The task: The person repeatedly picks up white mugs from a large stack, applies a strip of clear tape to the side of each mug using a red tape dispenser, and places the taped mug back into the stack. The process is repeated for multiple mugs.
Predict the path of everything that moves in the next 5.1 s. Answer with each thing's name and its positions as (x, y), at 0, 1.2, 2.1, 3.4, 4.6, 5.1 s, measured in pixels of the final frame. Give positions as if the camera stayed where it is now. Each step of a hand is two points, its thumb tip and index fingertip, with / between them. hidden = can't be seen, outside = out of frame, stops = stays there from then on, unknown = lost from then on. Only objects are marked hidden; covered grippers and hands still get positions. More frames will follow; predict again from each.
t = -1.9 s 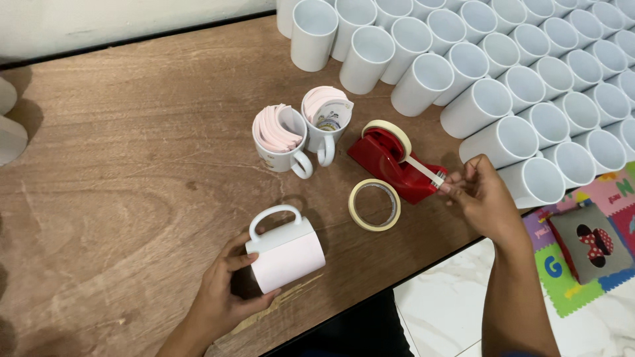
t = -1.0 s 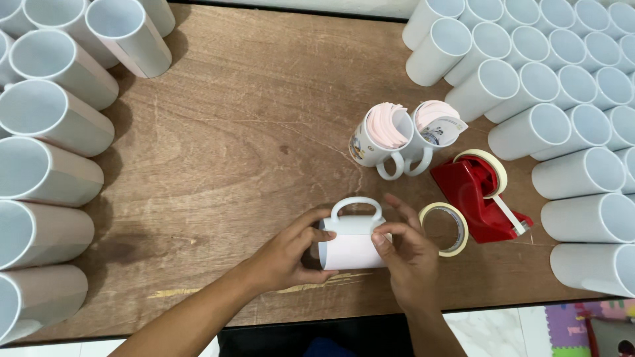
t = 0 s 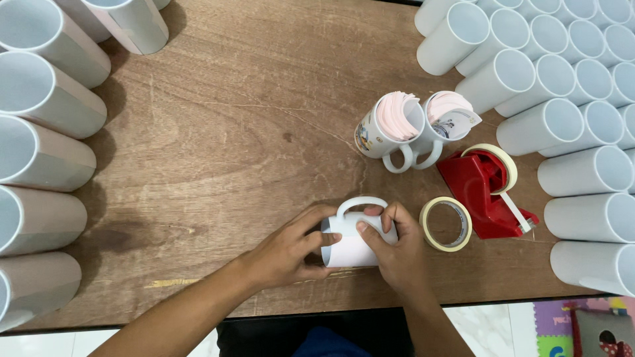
white mug with pale pink paper on its side: (355, 240) (365, 238) (362, 233) (358, 221) stops
left hand: (339, 267)/(339, 239) (341, 269)/(344, 234) (340, 267)/(336, 222) (342, 258)/(331, 211) (339, 252)/(326, 211) (338, 253)/(326, 213)
right hand: (362, 225)/(388, 235) (530, 220)/(525, 211) (536, 232)/(550, 232) (366, 257)/(392, 272) (360, 249)/(392, 229) (355, 244)/(367, 252)

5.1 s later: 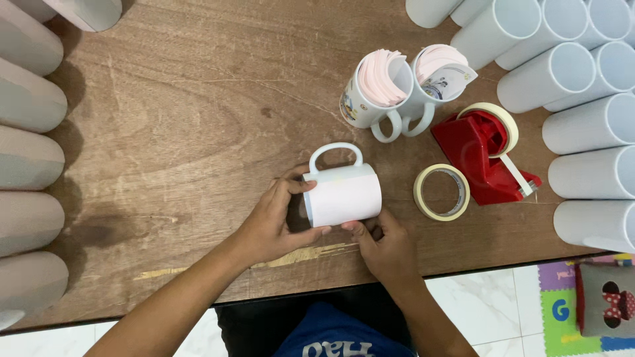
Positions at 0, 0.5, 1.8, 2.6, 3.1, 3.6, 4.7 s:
white mug with pale pink paper on its side: (342, 195) (343, 195) (340, 188) (331, 194) (329, 194) (325, 213) (335, 205)
pale pink transfer paper sheet: hidden hidden (425, 139) (422, 125) (421, 151) hidden hidden
left hand: (327, 232)/(312, 191) (326, 234)/(310, 192) (328, 235)/(310, 197) (329, 226)/(316, 193) (325, 229)/(320, 194) (318, 255)/(308, 220) (324, 205)/(310, 166)
right hand: (346, 220)/(360, 227) (346, 221)/(363, 228) (346, 221)/(365, 209) (342, 226)/(363, 223) (343, 221)/(360, 221) (352, 236)/(364, 237) (483, 89)/(491, 75)

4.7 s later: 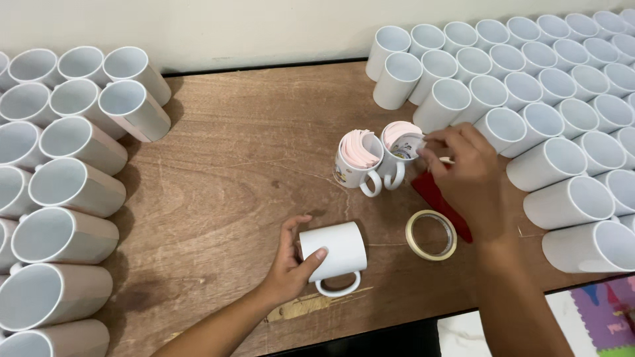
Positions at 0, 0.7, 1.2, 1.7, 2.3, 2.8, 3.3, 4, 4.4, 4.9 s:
left hand: (324, 251)/(309, 221) (320, 253)/(309, 219) (306, 254)/(307, 218) (308, 247)/(308, 222) (323, 262)/(317, 229) (323, 265)/(308, 226) (327, 272)/(311, 236) stops
right hand: (426, 148)/(428, 139) (425, 133)/(425, 128) (397, 196)/(398, 196) (334, 256)/(316, 252) (334, 268)/(337, 236) (334, 266)/(339, 235) (336, 266)/(340, 236) (335, 265)/(341, 235) (336, 266)/(342, 235) (360, 257)/(360, 223)

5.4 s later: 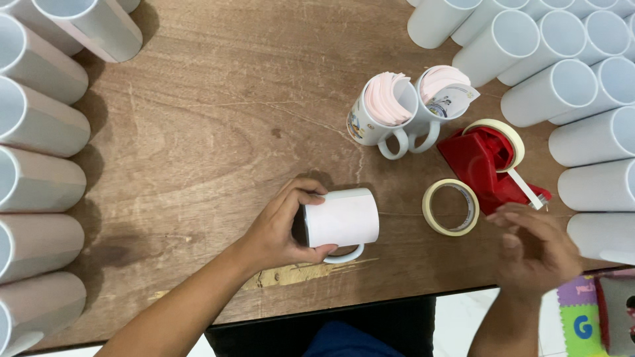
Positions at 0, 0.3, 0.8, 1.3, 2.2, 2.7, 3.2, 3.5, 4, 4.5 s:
right hand: (508, 233)/(509, 216) (562, 204)/(561, 194) (534, 194)/(524, 193) (555, 199)/(545, 204) (529, 218)/(541, 207) (412, 219)/(407, 222) (335, 198)/(334, 192) (330, 199)/(331, 181) (334, 194)/(338, 170) (340, 218)/(334, 196)

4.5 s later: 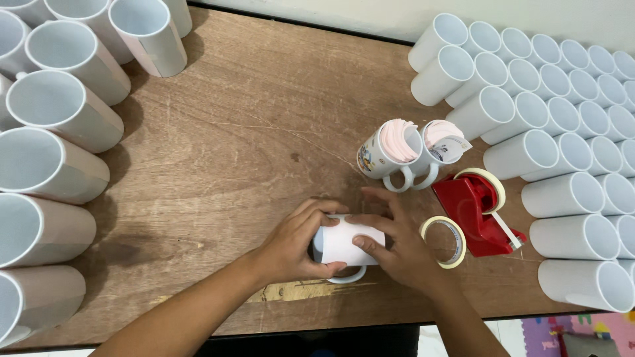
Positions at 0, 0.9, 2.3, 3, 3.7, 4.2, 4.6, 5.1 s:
right hand: (353, 237)/(346, 218) (525, 234)/(518, 224) (524, 254)/(552, 254) (400, 278)/(406, 267) (356, 266)/(383, 275) (357, 268)/(379, 278) (352, 268)/(376, 241) (351, 266)/(372, 259)

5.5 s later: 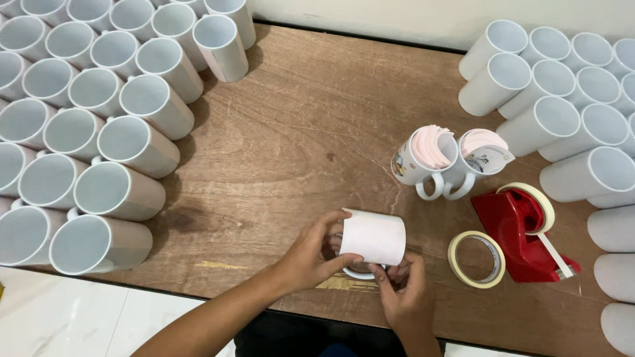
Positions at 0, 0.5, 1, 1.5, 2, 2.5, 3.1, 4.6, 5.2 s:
white mug with pale pink paper on its side: (372, 238) (354, 249) (319, 223) (250, 138) (212, 86) (207, 80) stops
left hand: (359, 261)/(351, 217) (334, 263)/(372, 276) (302, 250)/(302, 213) (248, 172)/(217, 142) (252, 170)/(223, 138) (253, 172)/(228, 140) (254, 175)/(227, 138) (508, 202)/(492, 159) (505, 131)/(497, 99)
right hand: (373, 269)/(392, 264) (373, 282)/(373, 230) (325, 250)/(333, 236) (252, 165)/(261, 146) (208, 111)/(216, 90) (202, 106)/(210, 83) (209, 117)/(219, 63) (517, 204)/(523, 190) (508, 93)/(511, 76)

